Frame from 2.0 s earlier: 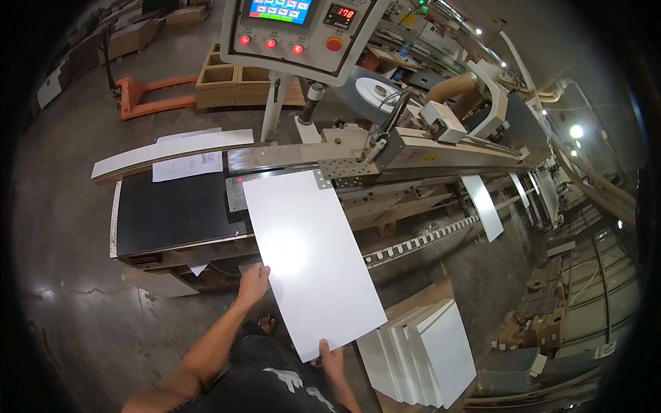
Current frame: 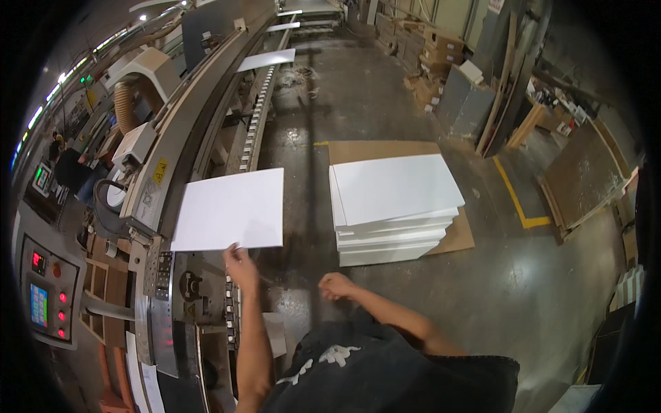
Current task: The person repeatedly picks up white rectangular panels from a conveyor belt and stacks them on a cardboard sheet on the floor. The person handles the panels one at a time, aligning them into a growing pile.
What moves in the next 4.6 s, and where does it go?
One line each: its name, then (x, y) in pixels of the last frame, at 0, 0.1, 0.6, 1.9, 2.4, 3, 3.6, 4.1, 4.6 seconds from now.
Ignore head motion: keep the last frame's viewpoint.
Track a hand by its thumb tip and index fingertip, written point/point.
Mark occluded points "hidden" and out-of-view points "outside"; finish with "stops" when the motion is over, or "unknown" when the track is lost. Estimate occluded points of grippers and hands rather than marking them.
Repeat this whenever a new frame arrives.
white rectangular panel: (229, 210) (261, 49) stops
white rectangular panel: (395, 188) (395, 188) (403, 192) (343, 247) (256, 307) (211, 319) (224, 271) (228, 235) (227, 124)
left hand: (241, 251)/(236, 248) (303, 240)/(302, 235) (357, 230)/(341, 227) (295, 307)/(286, 303) (215, 360)/(220, 358) (212, 352)/(218, 353) (207, 307)/(212, 311) (194, 275)/(194, 277) (337, 231)/(341, 240)
right hand: (320, 284)/(320, 286) (358, 286)/(358, 292) (448, 298)/(445, 299) (416, 230)/(426, 234) (347, 276)/(347, 280) (287, 336)/(290, 331) (290, 281)/(295, 276) (287, 256)/(297, 261) (428, 306)/(434, 306)

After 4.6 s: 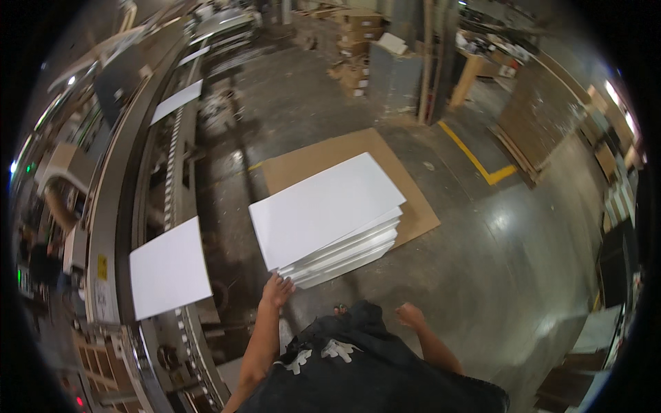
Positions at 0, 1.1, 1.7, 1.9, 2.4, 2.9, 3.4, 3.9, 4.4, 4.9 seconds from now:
white rectangular panel: (326, 209) (283, 295) (224, 370) (217, 380) (202, 396) (203, 387) (191, 352) (182, 319) (150, 209) (150, 209)
left hand: (274, 271)/(283, 277) (261, 368)/(258, 374) outside outside outside outside (204, 385)/(209, 387) (186, 353)/(191, 354) (235, 291)/(234, 286) (278, 269)/(265, 269)
right hand: (396, 313)/(402, 311) (352, 248)/(359, 256) (292, 313)/(294, 315) (281, 351)/(284, 345) (270, 406)/(276, 402) (269, 391)/(272, 383) (244, 356)/(250, 350) (226, 323)/(239, 325) (388, 331)/(390, 334) (407, 334)/(406, 338)

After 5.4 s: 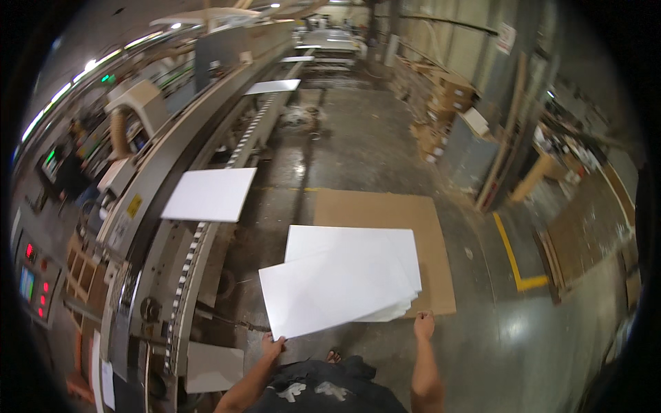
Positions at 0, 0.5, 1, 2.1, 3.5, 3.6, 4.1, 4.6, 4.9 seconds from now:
white rectangular panel: (333, 288) (264, 332) (184, 354) (163, 348) (262, 117) stops
white rectangular panel: (356, 244) (356, 244) (356, 244) (356, 244) (356, 244) (356, 244) (358, 262) (333, 291) (307, 309)
left hand: (283, 338)/(275, 334) (214, 378)/(207, 373) (163, 391)/(171, 393) (160, 377)/(164, 379) (165, 321)/(165, 318) (172, 339)/(170, 336) (244, 309)/(245, 310) (292, 313)/(291, 317) (275, 330)/(274, 336)
right hand: (419, 314)/(423, 315) (356, 320)/(356, 325) (269, 348)/(272, 344) (214, 386)/(223, 389) (377, 299)/(389, 302) (398, 297)/(411, 300) (408, 302)/(415, 300) (389, 344)/(385, 350) (384, 327)/(381, 332)

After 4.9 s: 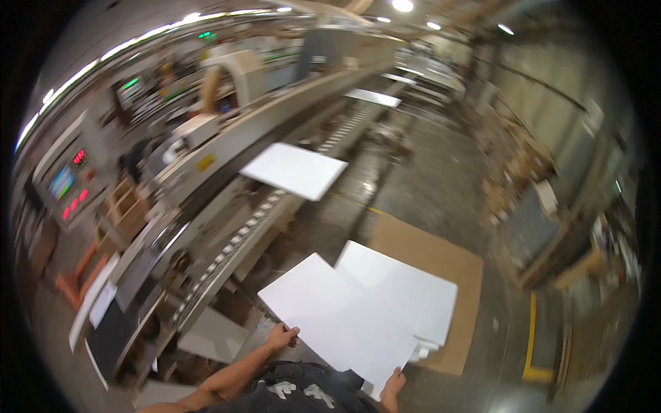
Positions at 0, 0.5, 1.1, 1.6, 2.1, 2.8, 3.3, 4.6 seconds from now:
white rectangular panel: (337, 322) (233, 318) (187, 308) (185, 300) (215, 275) (242, 237) (361, 113) (361, 113)
white rectangular panel: (401, 288) (401, 288) (401, 288) (401, 288) (401, 288) (401, 288) (391, 296) (296, 309)
left hand: (297, 328)/(292, 333) (205, 347)/(206, 354) (157, 308)/(156, 312) (157, 298)/(152, 301) (181, 271)/(172, 274) (191, 238)/(192, 244) (250, 277)/(245, 271) (265, 327)/(258, 333)
right hand: (396, 368)/(391, 371) (328, 342)/(323, 347) (217, 355)/(227, 352) (219, 348)/(230, 348) (247, 310)/(256, 311) (361, 327)/(375, 332) (427, 342)/(439, 347) (362, 365)/(358, 369)

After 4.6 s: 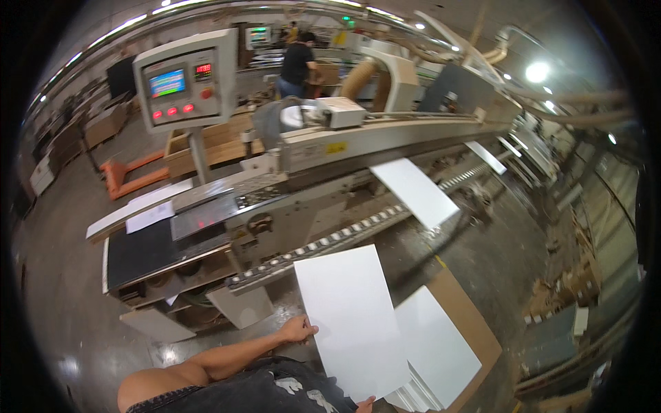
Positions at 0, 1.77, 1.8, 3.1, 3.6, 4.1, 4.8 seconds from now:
white rectangular panel: (349, 322) (276, 252) (279, 251) (466, 176) stops
white rectangular panel: (436, 343) (436, 343) (436, 343) (433, 347) (427, 353) (384, 334) (285, 283)
left hand: (318, 329)/(307, 330) (246, 250)/(240, 249) (248, 248)/(242, 247) (382, 328)/(379, 319) (358, 332)/(355, 329) (303, 301)/(301, 298) (214, 268)/(216, 275)
right hand: (376, 396)/(368, 397) (297, 315)/(302, 316) (300, 313)/(304, 314) outside outside (405, 383)/(401, 392) (349, 345)/(350, 344)

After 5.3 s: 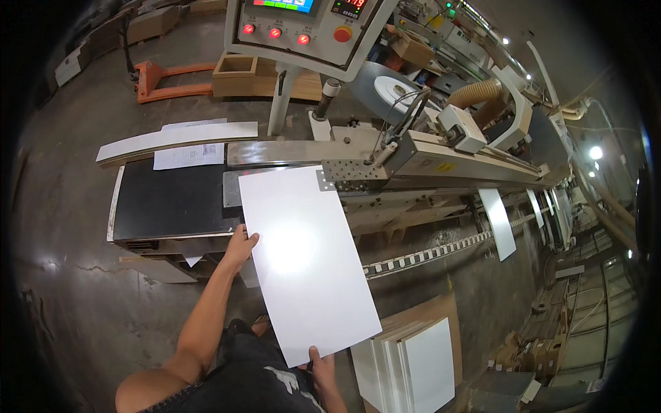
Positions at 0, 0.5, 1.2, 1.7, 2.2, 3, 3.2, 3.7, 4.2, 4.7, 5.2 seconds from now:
white rectangular panel: (307, 261) (312, 252) (369, 259) (490, 243) stops
white rectangular panel: (429, 367) (429, 367) (429, 367) (429, 367) (424, 367) (421, 374) (418, 367) (379, 345) (334, 303) (305, 270) (303, 253)
left hand: (259, 237)/(254, 231) (269, 218)/(259, 212) (322, 205)/(313, 198) (407, 320)/(416, 304) (399, 338)/(400, 322) (380, 352)/(374, 337) (373, 345)/(368, 336) (336, 322)/(331, 312) (258, 261)/(256, 264) (261, 266)/(260, 265) (260, 249)/(260, 249)
right hand: (314, 347)/(317, 342) (313, 336)/(316, 336) (364, 308)/(364, 323) (375, 357)/(368, 365) outside outside outside (389, 397)/(380, 400) (371, 365)/(359, 363) (319, 347)/(324, 345) (300, 332)/(302, 332)

